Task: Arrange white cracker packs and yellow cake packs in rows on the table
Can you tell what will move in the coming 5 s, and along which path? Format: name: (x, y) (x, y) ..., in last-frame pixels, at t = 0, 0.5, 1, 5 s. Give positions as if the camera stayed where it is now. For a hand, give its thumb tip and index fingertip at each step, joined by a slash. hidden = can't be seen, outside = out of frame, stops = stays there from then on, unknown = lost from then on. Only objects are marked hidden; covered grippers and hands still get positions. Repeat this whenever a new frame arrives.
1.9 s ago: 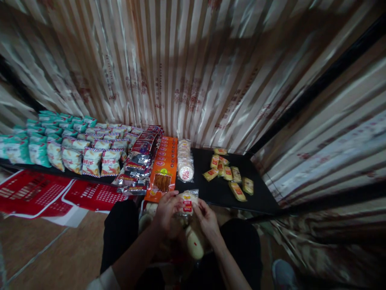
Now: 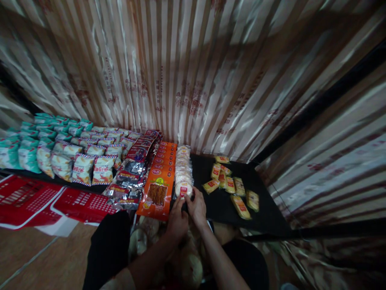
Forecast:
left hand: (184, 214)/(186, 199) (183, 211)/(185, 195) (182, 207)/(184, 192) unknown
right hand: (187, 194)/(191, 187) (187, 192)/(190, 186) (186, 189)/(189, 185) (178, 148)/(179, 145)

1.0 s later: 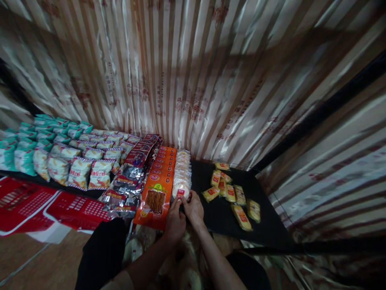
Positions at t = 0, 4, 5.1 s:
right hand: (184, 196)/(187, 192) (177, 154)/(179, 150) (188, 165)/(189, 163)

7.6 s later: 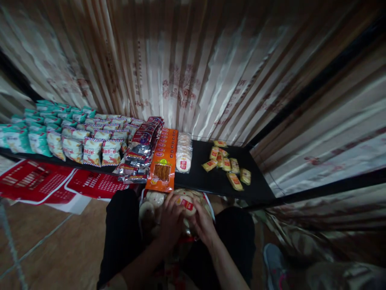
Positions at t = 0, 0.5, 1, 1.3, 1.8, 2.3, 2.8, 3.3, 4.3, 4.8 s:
white cracker pack with red label: (186, 205) (188, 203) (189, 189) (187, 173) (185, 168) stops
left hand: (181, 211)/(185, 210) (177, 205)/(182, 201) (181, 194)/(184, 186) (183, 192)/(185, 178) (184, 187)/(186, 175) (185, 187)/(187, 175) (186, 192)/(189, 184) (175, 223)/(181, 214) (180, 216)/(183, 215) (173, 209)/(170, 210)
right hand: (194, 199)/(188, 197) (193, 205)/(192, 196) (193, 193)/(192, 192) (191, 175)/(191, 176) (190, 170)/(190, 169) (190, 170)/(192, 163) (193, 173)/(195, 168) (189, 214)/(188, 205) (184, 214)/(180, 208) (177, 220)/(177, 206)

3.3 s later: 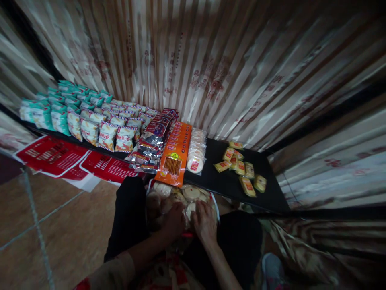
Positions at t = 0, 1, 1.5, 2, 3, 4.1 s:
white cracker pack with red label: hidden hidden (184, 208) (189, 206) (195, 172) (196, 166)
left hand: (180, 217)/(187, 209) (185, 211)/(188, 210) (180, 204)/(177, 204) (180, 194)/(182, 202) unknown
right hand: (194, 211)/(195, 202) (190, 210)/(186, 203) (184, 215)/(185, 201) (195, 204)/(191, 200) (199, 174)/(198, 174) (199, 171)/(202, 167)

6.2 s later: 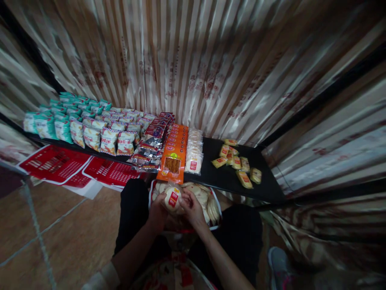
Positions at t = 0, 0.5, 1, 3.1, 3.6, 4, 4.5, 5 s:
white cracker pack with red label: (173, 198) (191, 190) (197, 172) hidden (196, 166) stops
left hand: (171, 196)/(173, 199) (185, 189)/(187, 188) (192, 187)/(195, 177) unknown
right hand: (181, 199)/(182, 190) (196, 194)/(194, 191) (201, 174)/(199, 171) (193, 132)/(193, 130) (193, 133)/(192, 132) (203, 126)/(203, 125) (196, 188)/(192, 185) (179, 211)/(174, 200)

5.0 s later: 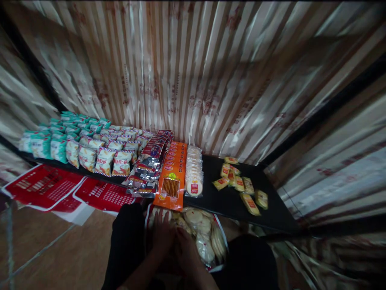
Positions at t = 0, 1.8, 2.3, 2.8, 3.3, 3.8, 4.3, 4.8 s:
white cracker pack with red label: hidden (188, 226) (194, 224) (188, 230) (194, 225) (197, 197) (195, 193) (195, 191)
left hand: (169, 229)/(168, 215) (183, 214)/(190, 221) (188, 220)/(188, 219) (185, 226)/(186, 222) (188, 220)/(186, 211) (190, 216)/(190, 204) (192, 211)/(192, 196) (192, 207)/(190, 192)
right hand: (177, 245)/(171, 230) (195, 225)/(193, 220) (201, 225)/(201, 223) (196, 229)/(200, 220) (202, 225)/(200, 221) (203, 200)/(204, 199) (201, 195)/(202, 192) (198, 195)/(203, 187)

